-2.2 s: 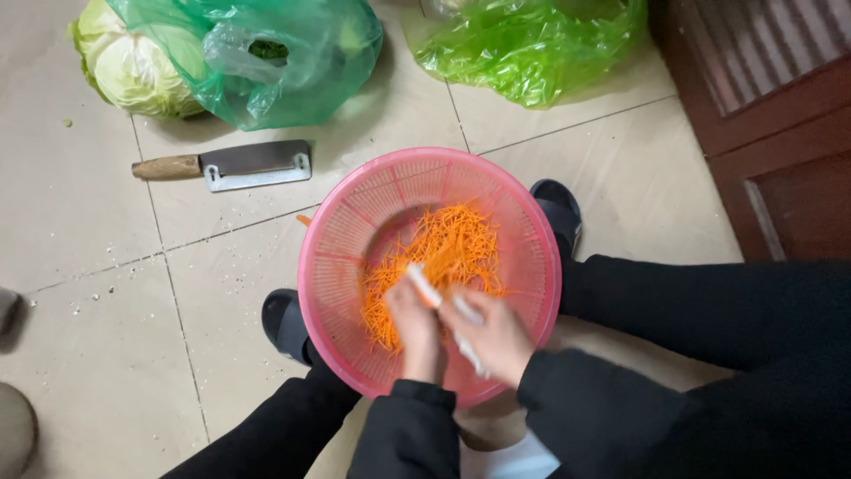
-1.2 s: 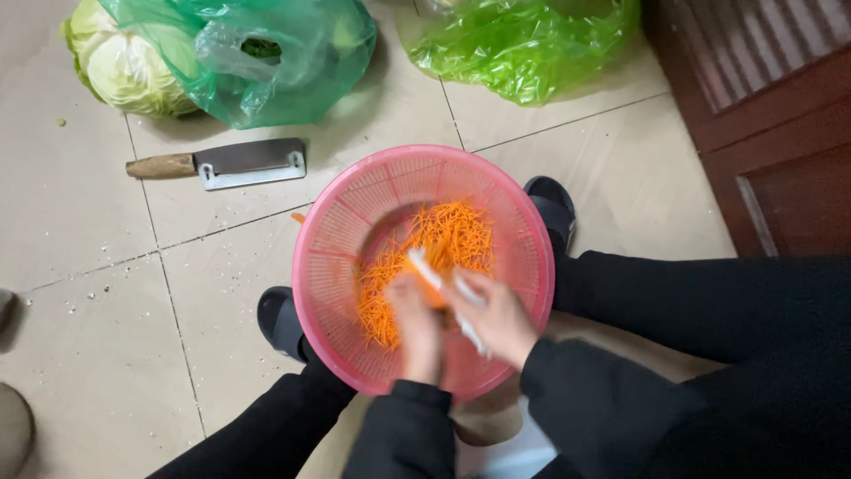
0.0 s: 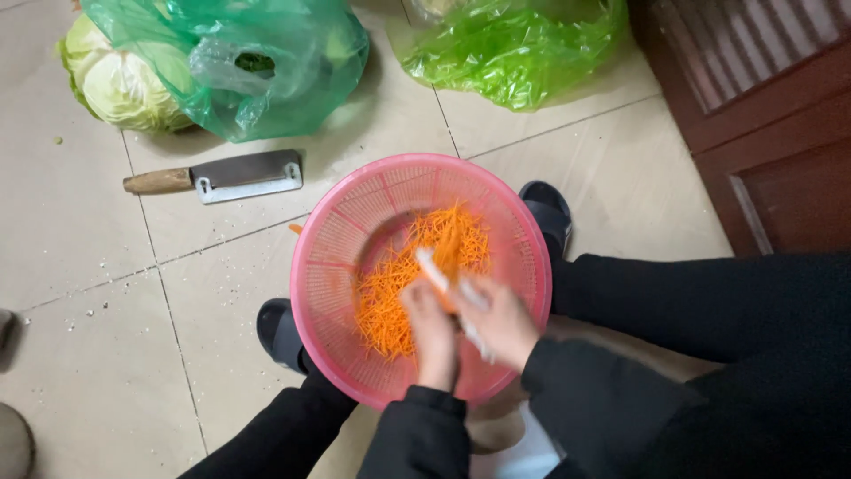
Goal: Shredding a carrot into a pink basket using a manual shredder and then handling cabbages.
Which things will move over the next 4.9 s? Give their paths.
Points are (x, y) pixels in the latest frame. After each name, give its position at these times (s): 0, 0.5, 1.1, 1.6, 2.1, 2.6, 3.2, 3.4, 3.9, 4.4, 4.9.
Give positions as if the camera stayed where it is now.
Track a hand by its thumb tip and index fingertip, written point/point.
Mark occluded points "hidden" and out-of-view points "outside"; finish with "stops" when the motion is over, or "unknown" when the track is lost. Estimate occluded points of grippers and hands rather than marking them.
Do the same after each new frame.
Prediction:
carrot: (443, 290) (387, 290) (453, 282) (446, 288) (429, 279) (421, 273) (375, 278) (422, 286) (396, 283) (384, 283) (404, 273)
white handheld shredder: (455, 302) (438, 328) (452, 277) (443, 281) (451, 293) (461, 292) (439, 324) (447, 309) (444, 307) (460, 303) (468, 296)
left hand: (420, 289)/(428, 287) (374, 287)/(380, 290) (426, 281)/(433, 281) (421, 293)/(431, 292) (400, 277)/(414, 276) (394, 267)/(421, 267) (369, 285)/(382, 285) (399, 284)/(412, 283) (381, 287)/(402, 290) (362, 289)/(376, 270) (387, 280)/(396, 260)
right hand: (453, 297)/(459, 278) (431, 318)/(444, 301) (446, 273)/(455, 262) (440, 290)/(449, 280) (446, 285)/(455, 272) (457, 277)/(469, 270) (442, 325)/(452, 291) (447, 307)/(456, 277) (438, 310)/(449, 284) (454, 291)/(465, 281) (467, 283)/(476, 269)

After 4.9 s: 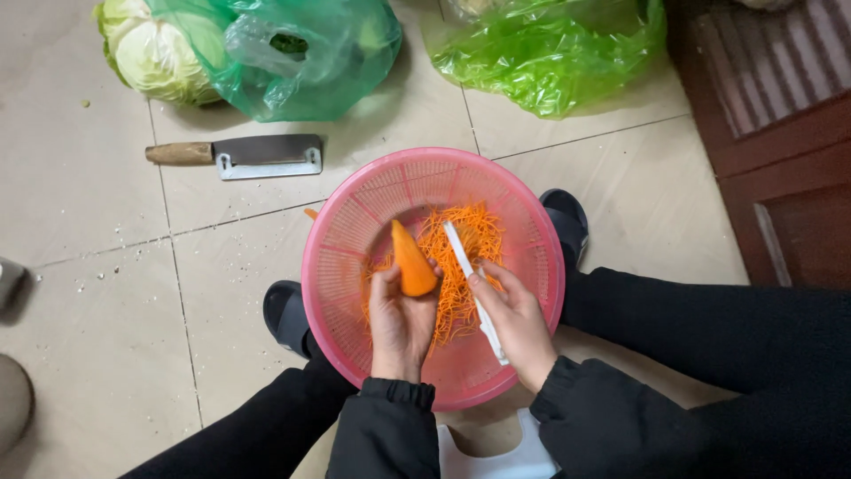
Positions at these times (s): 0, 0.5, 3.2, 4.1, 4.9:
carrot: (412, 262) (451, 282) hidden hidden hidden
white handheld shredder: (475, 291) (465, 297) (467, 300) (457, 167) (297, 221)
pink plastic basket: (432, 277) (432, 277) (432, 277) (367, 270) (178, 257)
left hand: (396, 267)/(406, 250) (429, 262)/(447, 267) (223, 337)/(225, 296) (282, 374)/(293, 359) (273, 293)/(320, 284)
right hand: (475, 277)/(485, 266) (463, 289)/(476, 265) (489, 319)/(488, 307) (487, 131)/(496, 144) (342, 241)/(318, 230)

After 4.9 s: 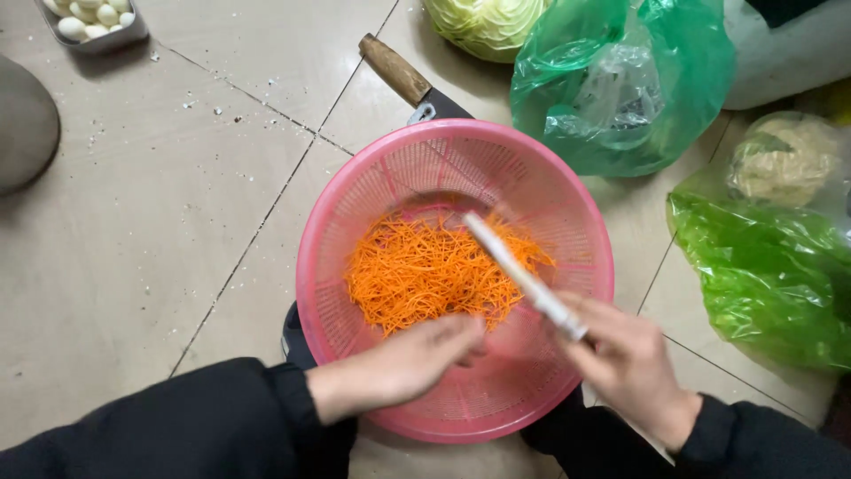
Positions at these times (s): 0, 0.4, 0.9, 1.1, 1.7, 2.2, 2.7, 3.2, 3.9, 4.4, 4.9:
white handheld shredder: (524, 275) (455, 321) (466, 352) (470, 354) (460, 356) stops
left hand: (457, 332)/(476, 334) (447, 311)/(472, 329) (469, 342)/(488, 349) (470, 343)/(491, 351) (458, 338)/(475, 358) (459, 336)/(478, 357) (464, 343)/(480, 357) (466, 348)/(485, 355) (461, 344)/(478, 354) (465, 342)/(481, 357) (459, 341)/(476, 349)
right hand: (563, 339)/(548, 309) (518, 358)/(499, 320) (486, 320)/(482, 271) (491, 313)/(486, 280) (532, 275)/(528, 269) (505, 298)/(505, 288) (490, 319)/(488, 285) (499, 310)/(497, 305) (489, 321)/(479, 278) (492, 307)/(491, 300) (505, 296)/(506, 265)

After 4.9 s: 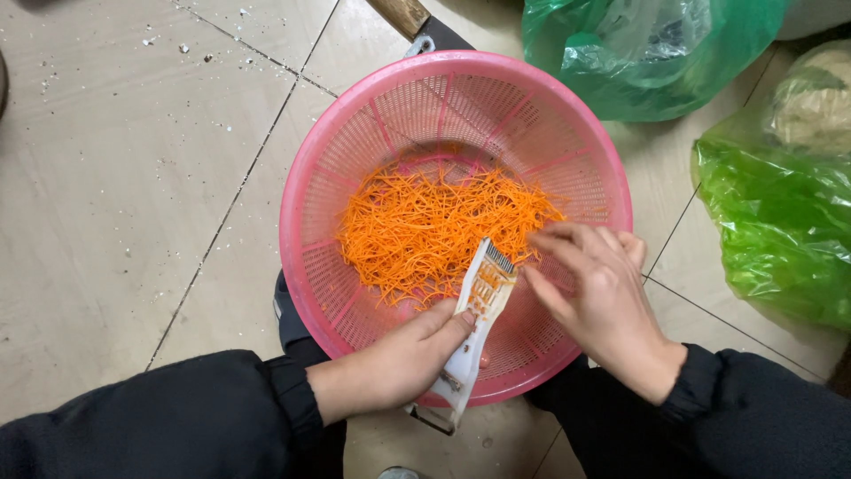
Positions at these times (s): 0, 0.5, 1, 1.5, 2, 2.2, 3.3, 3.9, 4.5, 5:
white handheld shredder: (468, 335) (465, 341) (467, 336) (469, 340) (457, 325) (455, 321) (623, 175) (702, 266) (667, 306) (667, 306)
pink plastic basket: (456, 228) (456, 228) (456, 228) (456, 228) (456, 228) (456, 228) (455, 244) (446, 240) (432, 228) (349, 138)
teal-green plastic bag: (646, 45) (646, 45) (646, 45) (646, 45) (646, 45) (646, 45) (646, 45) (646, 45) (646, 45) (717, 32)
left hand: (468, 320)/(485, 329) (467, 332)/(487, 330) (464, 327)/(487, 326) (468, 332)/(490, 330) (456, 313)/(472, 323) (446, 310)/(466, 327) (390, 345)/(394, 310) (370, 356)/(380, 337) (354, 293)/(343, 267) (326, 266)/(308, 232)
right hand: (527, 278)/(533, 242) (494, 301)/(496, 289) (516, 295)/(520, 267) (525, 287)/(530, 277) (552, 277)/(533, 241) (550, 294)/(515, 275) (697, 180)/(693, 173) (694, 319)/(702, 299) (698, 175)/(703, 148) (654, 134)/(658, 103)

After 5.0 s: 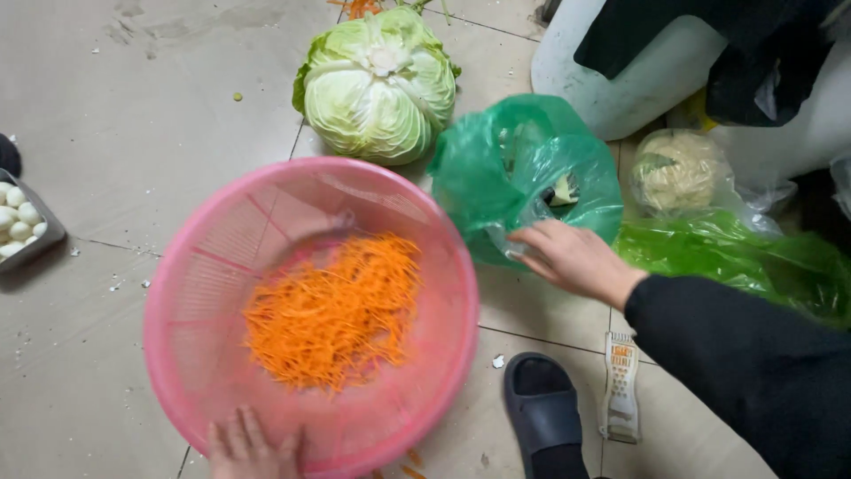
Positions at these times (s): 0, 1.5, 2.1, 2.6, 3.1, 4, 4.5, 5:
pink plastic basket: (311, 322) (271, 297) (266, 290) (277, 296) (298, 295) (272, 282) stops
teal-green plastic bag: (527, 182) (541, 196) (527, 200) (527, 210) (545, 217) (513, 234) (513, 234) (520, 222)
purple cabbage half: hidden hidden hidden hidden hidden (491, 348) (413, 429) (379, 441)
left hand: (314, 451)/(291, 422) (365, 433)/(357, 387) (364, 443)/(377, 392) (365, 473)/(374, 397) (385, 466)/(382, 401) (399, 329)/(467, 333) (353, 369)/(417, 378) (313, 373)/(382, 392)
right hand: (521, 255)/(513, 234) (583, 207)/(594, 184) (552, 212)/(558, 186) (612, 176)/(593, 159) (547, 239)/(545, 206) (540, 431)/(492, 241) (479, 270)/(464, 239) (477, 303)/(477, 269)

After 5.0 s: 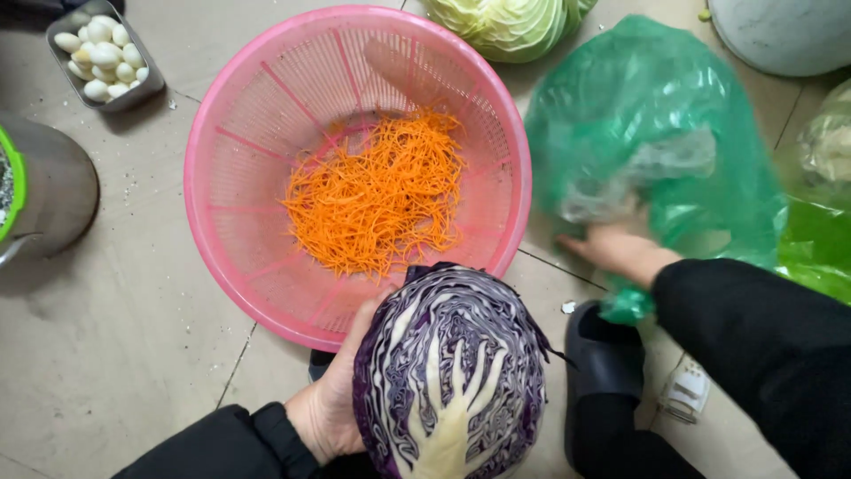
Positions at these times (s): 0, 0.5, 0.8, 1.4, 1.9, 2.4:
pink plastic basket: (358, 178) (358, 178) (358, 178) (358, 178) (358, 178) (361, 211)
teal-green plastic bag: (654, 160) (743, 124) (815, 154) stops
purple cabbage half: (451, 377) (428, 373) (449, 372) (498, 381) (667, 303) (729, 271)
left hand: (391, 291)/(460, 327) (369, 309)/(427, 333) (405, 327)/(459, 325) (461, 371)/(505, 325) (464, 398)/(481, 348) (414, 384)/(409, 317)
right hand: (564, 242)/(571, 205) (689, 214)/(704, 171) (569, 348)/(624, 266) (530, 403)/(517, 343) (653, 320)/(716, 268) (682, 312)/(769, 237)

